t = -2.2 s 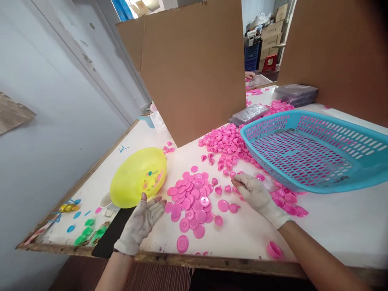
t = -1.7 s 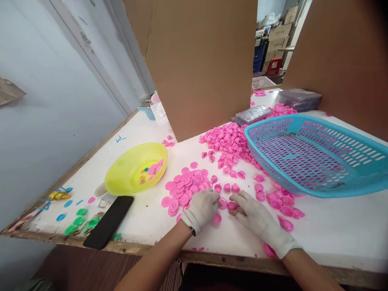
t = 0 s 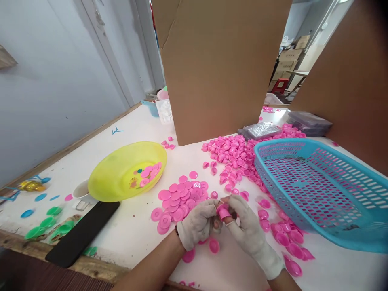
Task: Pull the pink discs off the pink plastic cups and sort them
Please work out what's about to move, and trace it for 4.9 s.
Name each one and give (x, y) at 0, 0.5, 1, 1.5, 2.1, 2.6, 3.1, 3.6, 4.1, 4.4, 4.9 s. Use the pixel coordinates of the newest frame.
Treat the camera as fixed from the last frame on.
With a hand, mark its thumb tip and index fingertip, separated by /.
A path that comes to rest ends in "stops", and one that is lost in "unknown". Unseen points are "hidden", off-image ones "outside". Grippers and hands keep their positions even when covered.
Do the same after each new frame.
pink plastic cup: (224, 213) (228, 207) (225, 205) (228, 208) (223, 205) (306, 189) (315, 163) stops
pink disc: (221, 213) (227, 213) (223, 208) (226, 213) (224, 211) (306, 192) (314, 164) stops
pink plastic cup: hidden hidden hidden hidden hidden (223, 204) (223, 204) (219, 206) (219, 208) (222, 208) (233, 212)
pink disc: hidden hidden hidden hidden hidden hidden hidden (218, 207) (219, 214) (221, 212) (233, 219)
left hand: (224, 208)/(223, 211) (226, 212)/(228, 209) (223, 200)/(221, 195) (228, 216)/(230, 205) (224, 210)/(223, 203) (203, 198)/(205, 205) (206, 221)/(212, 222) (208, 213)/(212, 210) (216, 204)/(217, 209) (217, 201)/(216, 209) (225, 216)/(226, 209)
right hand: (226, 212)/(224, 204) (228, 211)/(226, 206) (227, 211)/(226, 193) (231, 214)/(226, 204) (225, 211)/(223, 209) (276, 189)/(258, 180) (224, 205)/(221, 208) (224, 210)/(218, 213) (229, 213)/(218, 214) (222, 216)/(220, 216) (231, 219)/(226, 207)

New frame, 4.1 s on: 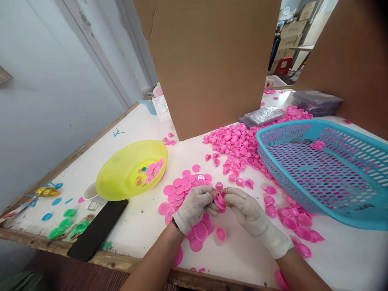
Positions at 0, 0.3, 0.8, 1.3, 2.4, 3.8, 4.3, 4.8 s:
pink plastic cup: (221, 199) (223, 199) (230, 203) (229, 206) (362, 179) stops
pink disc: (219, 205) (219, 203) (226, 210) (227, 214) (354, 185) stops
pink plastic cup: hidden hidden hidden hidden (219, 207) (227, 196) (225, 203) (230, 217)
pink disc: hidden hidden hidden hidden (213, 194) (223, 195) (224, 207) (228, 223)
left hand: (218, 196)/(220, 200) (219, 193)/(219, 200) (227, 206)/(228, 199) (225, 208)/(229, 200) (211, 198)/(215, 204) (225, 194)/(226, 187) (227, 206)/(229, 197) (226, 217)/(234, 206)
right hand: (232, 203)/(222, 205) (225, 207)/(223, 206) (234, 209)/(228, 198) (235, 211)/(227, 201) (224, 210)/(220, 213) (231, 195)/(231, 200) (232, 208)/(229, 194) (237, 218)/(234, 207)

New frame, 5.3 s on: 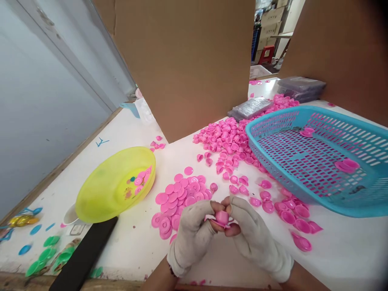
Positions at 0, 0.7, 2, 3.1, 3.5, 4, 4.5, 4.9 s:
pink plastic cup: (222, 217) (336, 157) stops
pink disc: (220, 224) (338, 153) stops
pink plastic cup: hidden (230, 180) (217, 198) (228, 205) (223, 209) (221, 200) (209, 211) (211, 202)
pink disc: hidden hidden (210, 194) (206, 194) (221, 208) (219, 200) (212, 208) (211, 205)
left hand: (223, 220)/(224, 214) (195, 196)/(202, 198) (211, 193)/(211, 195) (205, 193)/(202, 188) (226, 209)/(224, 206) (220, 199)/(220, 197) (213, 209)/(212, 201) (203, 194)/(213, 197)
right hand: (231, 222)/(221, 211) (235, 184)/(227, 180) (224, 200)/(215, 193) (228, 196)/(226, 201) (226, 196)/(221, 193) (231, 194)/(223, 189) (230, 197)/(222, 196) (230, 209)/(219, 195)

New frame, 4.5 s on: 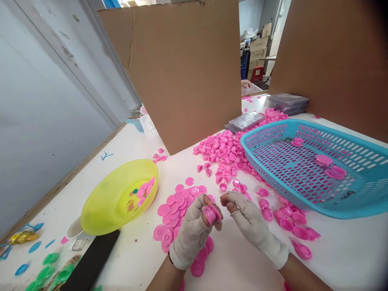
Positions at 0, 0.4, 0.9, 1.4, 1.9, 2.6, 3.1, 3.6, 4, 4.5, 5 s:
pink plastic cup: (209, 216) (211, 208) (235, 232) (247, 246) (247, 251) (246, 246) (244, 242) outside outside (298, 168) (294, 154)
pink disc: (212, 213) (211, 212) (233, 231) (246, 244) (246, 249) (245, 243) (247, 247) outside outside (307, 170) (294, 152)
left hand: (213, 213)/(212, 207) (204, 201)/(213, 205) (228, 219)/(224, 218) (241, 239)/(237, 237) (247, 242)/(239, 235) (250, 253)/(241, 238) (240, 260)/(241, 243) outside outside (214, 280)/(217, 266) (202, 238)/(204, 238)
right hand: (229, 204)/(221, 203) (229, 215)/(218, 201) (233, 228)/(239, 237) (244, 233)/(249, 235) (245, 236)/(248, 236) (243, 241)/(248, 244) (255, 250)/(254, 257) outside outside (320, 220)/(286, 218) (242, 198)/(237, 196)

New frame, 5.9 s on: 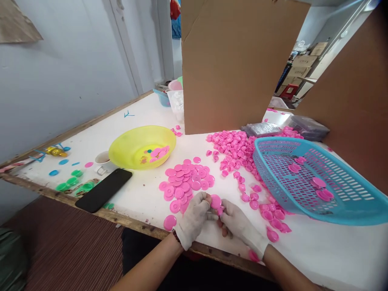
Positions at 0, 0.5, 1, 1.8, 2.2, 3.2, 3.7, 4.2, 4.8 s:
pink plastic cup: (221, 209) (216, 212) (218, 218) (223, 237) (223, 233) (328, 182) stops
pink disc: (215, 201) (209, 203) (218, 214) (223, 234) (222, 235) (329, 181) stops
pink plastic cup: hidden hidden hidden hidden hidden (223, 215) (229, 210) (229, 217) (246, 178)
pink disc: hidden hidden hidden hidden hidden (204, 194) (229, 208) (229, 214) (247, 176)
left hand: (214, 200)/(213, 204) (221, 198)/(215, 202) (229, 204)/(224, 205) (233, 211)/(225, 210) (227, 211)/(224, 209) (210, 190)/(209, 192) (229, 201)/(230, 199) (232, 206)/(229, 201) (217, 189)/(216, 187)
right hand: (217, 214)/(215, 215) (227, 215)/(221, 211) (236, 206)/(236, 208) (224, 213)/(227, 212) (225, 216)/(226, 214) (232, 212)/(231, 214) (233, 201)/(235, 203) (231, 205)/(232, 203) (255, 184)/(256, 183)

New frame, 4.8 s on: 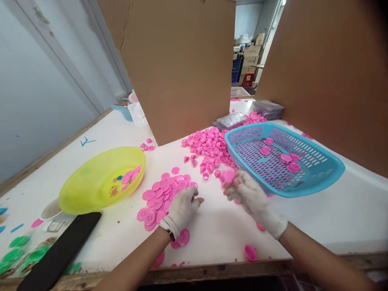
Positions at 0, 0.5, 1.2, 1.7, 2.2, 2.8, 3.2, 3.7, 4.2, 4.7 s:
pink plastic cup: (228, 176) (276, 156) stops
pink disc: (228, 174) (277, 154) stops
pink plastic cup: hidden (220, 188) (220, 209) (220, 209) (219, 209) (257, 147) stops
pink disc: hidden (194, 192) (218, 206) (220, 207) (218, 206) (257, 146) stops
pink plastic cup: hidden hidden hidden hidden hidden (218, 175) (219, 202) (217, 208) (218, 209) (219, 211)
pink disc: hidden (201, 184) (201, 184) (201, 184) (201, 184) (210, 203) (209, 205) (207, 202) (217, 208) (217, 208)
left hand: (200, 200)/(199, 198) (193, 193)/(195, 195) (218, 204)/(214, 203) (220, 205)/(216, 202) (216, 207)/(211, 201) (206, 203)/(207, 204) (206, 204)/(206, 204) (208, 201)/(206, 200) (216, 205)/(214, 203) (219, 209)/(214, 204)
right hand: (232, 186)/(233, 183) (221, 194)/(221, 195) (223, 205)/(221, 204) (218, 203)/(219, 202) (219, 203)/(219, 200) (229, 183)/(219, 183) (227, 208)/(222, 211) (222, 201)/(221, 201) (218, 203)/(218, 203) (217, 203)/(217, 203)

